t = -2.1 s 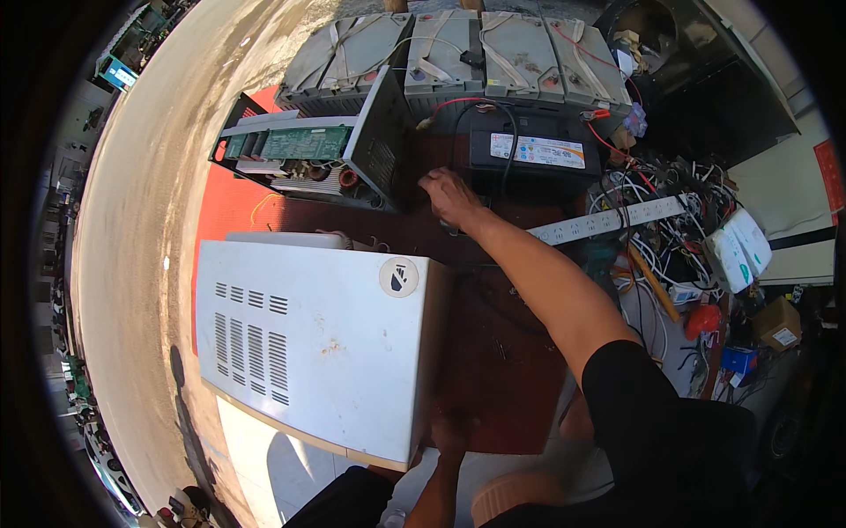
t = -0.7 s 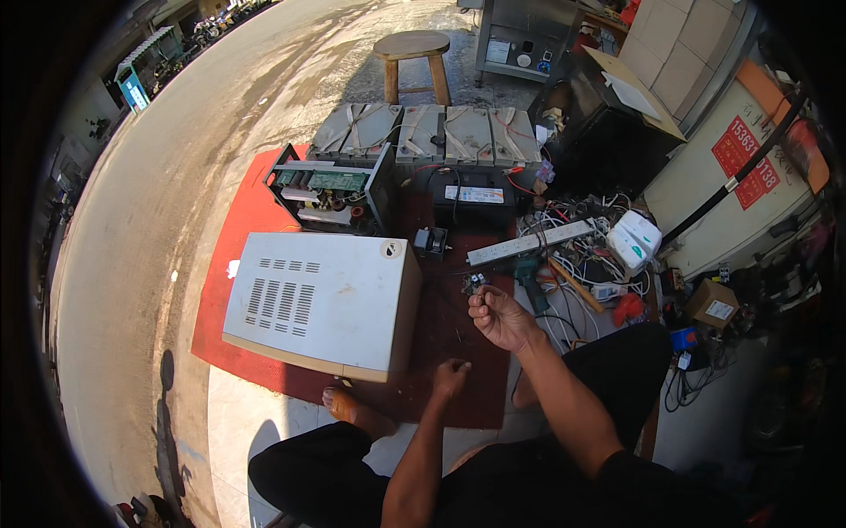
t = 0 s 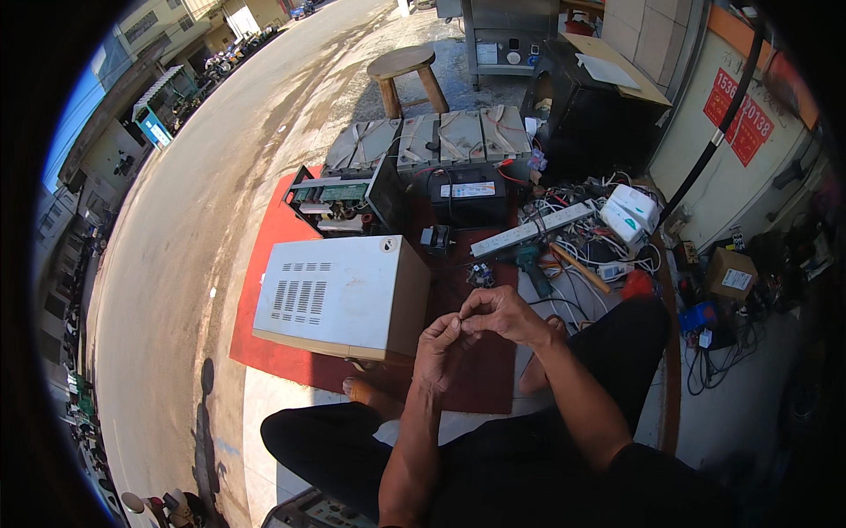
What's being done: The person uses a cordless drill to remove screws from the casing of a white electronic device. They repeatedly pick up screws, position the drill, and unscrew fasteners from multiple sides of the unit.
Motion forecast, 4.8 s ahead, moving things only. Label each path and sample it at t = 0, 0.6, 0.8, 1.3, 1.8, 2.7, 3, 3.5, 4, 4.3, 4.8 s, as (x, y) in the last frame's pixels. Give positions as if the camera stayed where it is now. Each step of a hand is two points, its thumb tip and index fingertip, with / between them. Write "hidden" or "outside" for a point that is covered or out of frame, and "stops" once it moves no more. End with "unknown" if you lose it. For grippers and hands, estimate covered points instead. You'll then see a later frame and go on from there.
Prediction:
teal cordless drill: (529, 260) (529, 260) (529, 260) (536, 255) (579, 248) (568, 251) (569, 253) (578, 253) (565, 262) (544, 313) (520, 340)
small metal screw: hidden hidden hidden hidden hidden hidden hidden hidden (493, 326) (456, 340) (438, 366)
left hand: (452, 320)/(461, 318) (448, 391)/(450, 391) (441, 402)/(443, 402) (446, 390)/(448, 394) (465, 365)/(455, 368) (492, 335)/(490, 328) (494, 332)/(496, 326) (504, 331)/(499, 325) (490, 329)/(492, 324) (451, 345)/(453, 337) (431, 372)/(434, 364)
right hand: (465, 325)/(461, 318) (527, 310)/(539, 308) (529, 287)/(546, 275) (532, 278)/(540, 273) (563, 288)/(575, 271) (571, 288)/(569, 288) (572, 292)/(567, 293) (577, 293)/(571, 294) (561, 307)/(554, 304) (533, 347)/(525, 344) (520, 372)/(511, 365)

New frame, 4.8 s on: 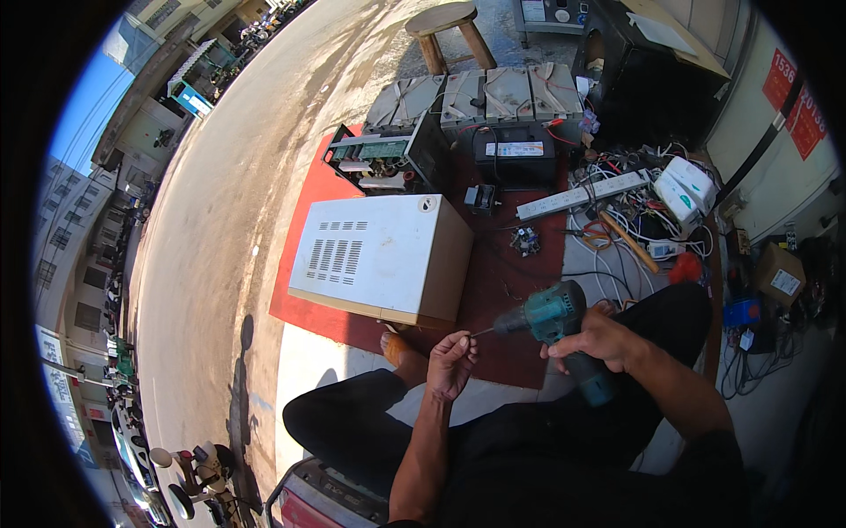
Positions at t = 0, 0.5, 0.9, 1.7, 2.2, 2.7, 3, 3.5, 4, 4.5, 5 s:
teal cordless drill: (555, 321) (562, 317) (561, 317) (556, 279) (526, 289) (518, 286) stops
small metal screw: (471, 335) (481, 331) (476, 328) (480, 277) hidden hidden hidden hidden hidden hidden hidden
left hand: (462, 340)/(467, 333) (477, 334)/(481, 329) (469, 323)/(475, 329) (443, 266)/(423, 259) (431, 292)/(400, 256) (429, 294)/(400, 257) unknown
right hand: (552, 354)/(544, 344) (557, 348)/(550, 342) (556, 351)/(545, 338) (536, 284)/(539, 287) (514, 281)/(513, 287) (506, 281)/(507, 285) stops

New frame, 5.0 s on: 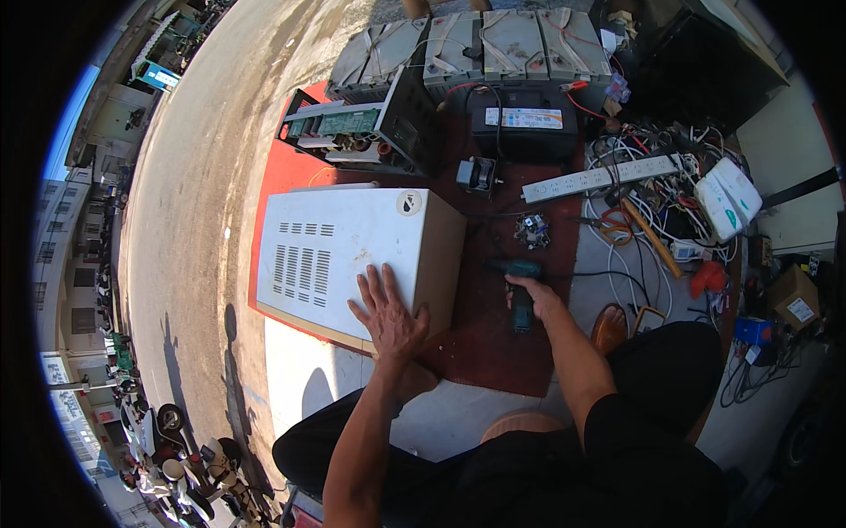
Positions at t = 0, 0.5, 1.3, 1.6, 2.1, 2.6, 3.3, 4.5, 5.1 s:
teal cordless drill: (522, 280) (521, 278) (557, 281) (591, 278) (596, 304) (577, 341) (567, 412) (665, 329) (617, 361)
right hand: (505, 277)/(509, 280) (505, 277)/(508, 279) (545, 283)/(541, 279) (574, 276)/(574, 275) (577, 316)/(584, 313) (568, 378)/(567, 360) (559, 454)/(558, 418) (665, 344)/(650, 337) (605, 387)/(595, 380)

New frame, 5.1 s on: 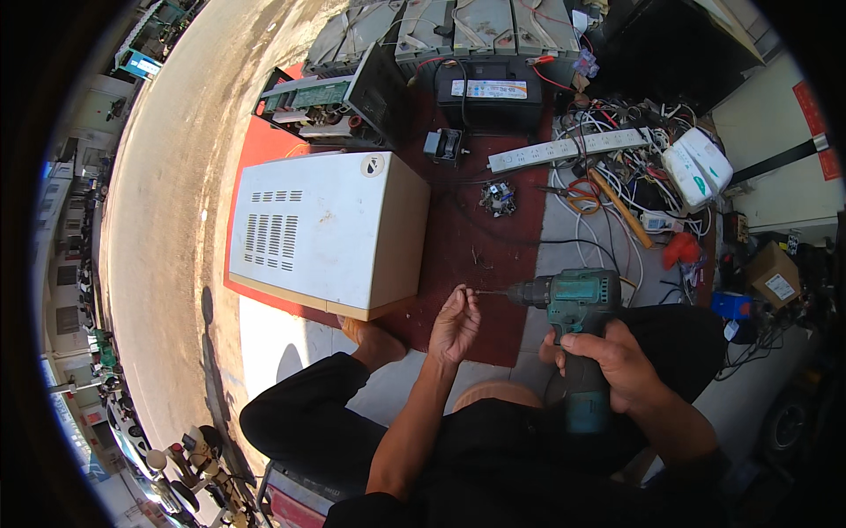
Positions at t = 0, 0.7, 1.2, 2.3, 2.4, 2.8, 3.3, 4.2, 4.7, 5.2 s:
teal cordless drill: (579, 312) (558, 337) (493, 276) (481, 288) (483, 287) (484, 290) (485, 291) (484, 279) (474, 301) (471, 309)
small metal screw: (472, 292) (444, 305) hidden hidden hidden hidden hidden hidden hidden hidden
left hand: (458, 295)/(462, 288) (429, 308)/(435, 297) (388, 272)/(357, 230) (384, 284)/(359, 234) stops
right hand: (567, 337)/(557, 332) (539, 364)/(533, 343) (478, 267)/(473, 274) (470, 283)/(464, 288) (471, 282)/(465, 287) (472, 285)/(470, 290) (472, 287)/(471, 291) (471, 280)/(470, 285) (465, 292)/(460, 299) (463, 299)/(456, 306)

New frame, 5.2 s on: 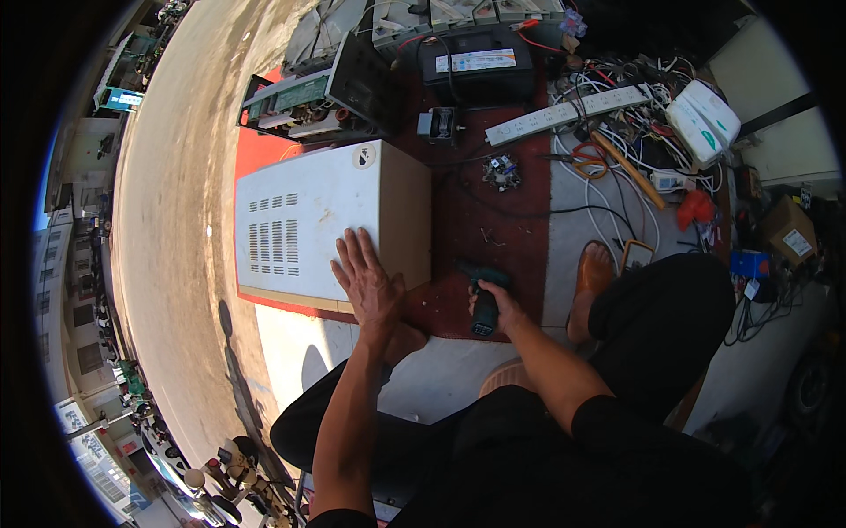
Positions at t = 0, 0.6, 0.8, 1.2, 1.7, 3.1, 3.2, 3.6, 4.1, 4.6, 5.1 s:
teal cordless drill: (486, 289) (497, 258) (495, 258) (515, 255) (501, 220) (570, 196) (575, 194) (566, 189) (563, 185) (562, 185) (550, 185)
left hand: (395, 276)/(359, 230) (394, 277)/(358, 231) (393, 276)/(357, 230) (393, 272)/(354, 230) (438, 332)/(440, 310) (472, 258)/(470, 266) (475, 251)/(467, 256) (503, 195)/(496, 192) (506, 189)/(500, 184) (505, 188)/(502, 185) (484, 246)/(480, 244)
right hand: (477, 280)/(471, 288) (483, 258)/(481, 261) (482, 259)/(480, 261) (502, 256)/(499, 258) (489, 228)/(492, 228) (554, 208)/(564, 209) (558, 204)/(570, 204) (551, 201)/(570, 201) (549, 200)/(569, 199) (549, 199)/(568, 198) (541, 203)/(558, 195)

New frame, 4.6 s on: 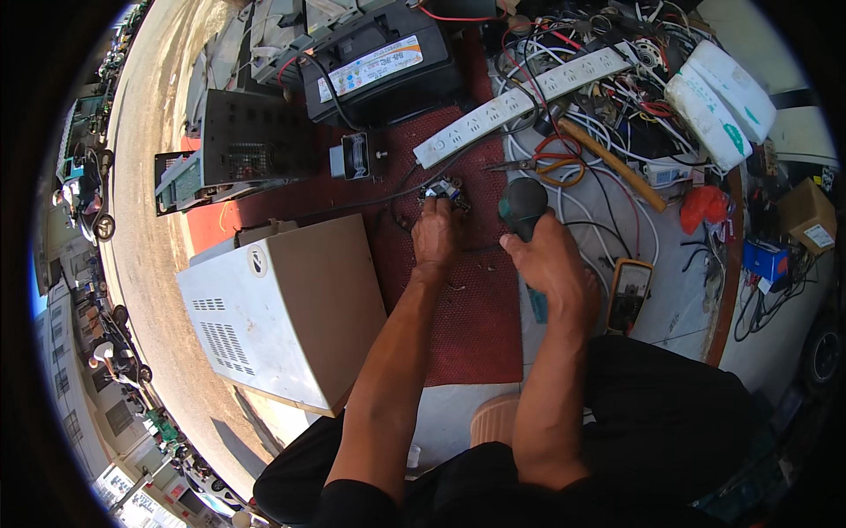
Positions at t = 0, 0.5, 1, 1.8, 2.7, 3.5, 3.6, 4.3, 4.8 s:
teal cordless drill: (524, 213) (507, 214) (499, 257) (392, 506) (403, 512) (469, 309) (474, 308) (461, 307) (462, 309)
left hand: (456, 213)/(452, 210) (436, 304)/(432, 301) unknown
right hand: (506, 239)/(534, 226) (497, 244)/(520, 222) (489, 301)/(504, 258) (402, 524)/(378, 483) (416, 522)/(379, 496) (451, 303)/(446, 308) (453, 298)/(449, 304) (445, 299)/(441, 303) (446, 300)/(444, 308)

